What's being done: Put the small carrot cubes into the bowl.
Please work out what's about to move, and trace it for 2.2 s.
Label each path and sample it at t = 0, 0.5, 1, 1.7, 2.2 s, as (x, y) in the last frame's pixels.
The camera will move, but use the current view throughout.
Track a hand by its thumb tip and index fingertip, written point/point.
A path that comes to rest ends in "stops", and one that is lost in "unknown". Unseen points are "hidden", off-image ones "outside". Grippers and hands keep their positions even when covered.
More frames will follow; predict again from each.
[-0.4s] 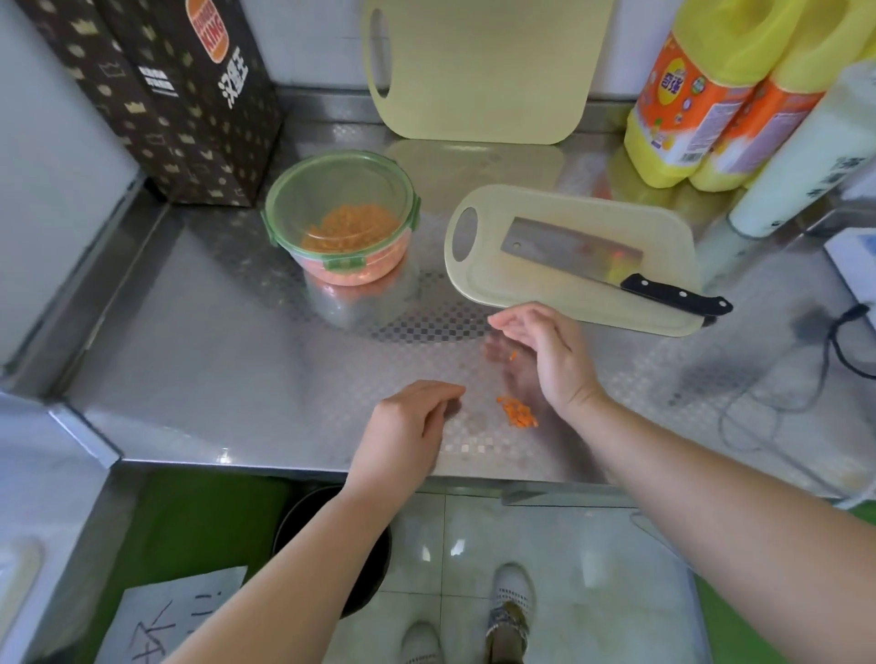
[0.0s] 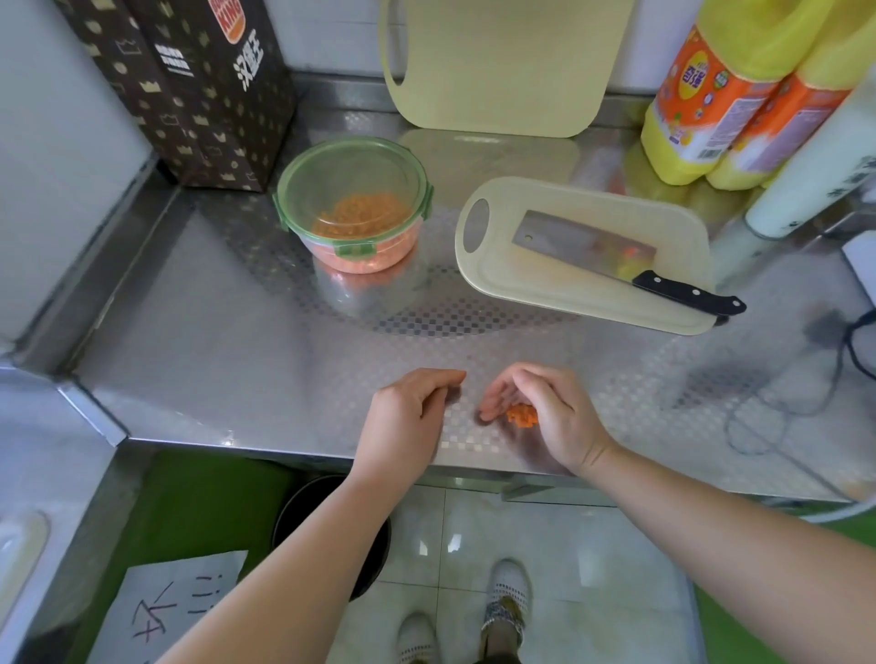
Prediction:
small pile of orange carrot cubes: (521, 415) (499, 414) (388, 403) (376, 431) (378, 433)
left hand: (435, 389)/(458, 375) (389, 393)/(414, 376) (323, 402)/(340, 392) (366, 459)/(411, 473) (365, 459)/(407, 472)
right hand: (514, 373)/(484, 398) (514, 370)/(482, 373) (386, 346)/(357, 356) (356, 385)/(334, 419) (399, 378)/(366, 384)

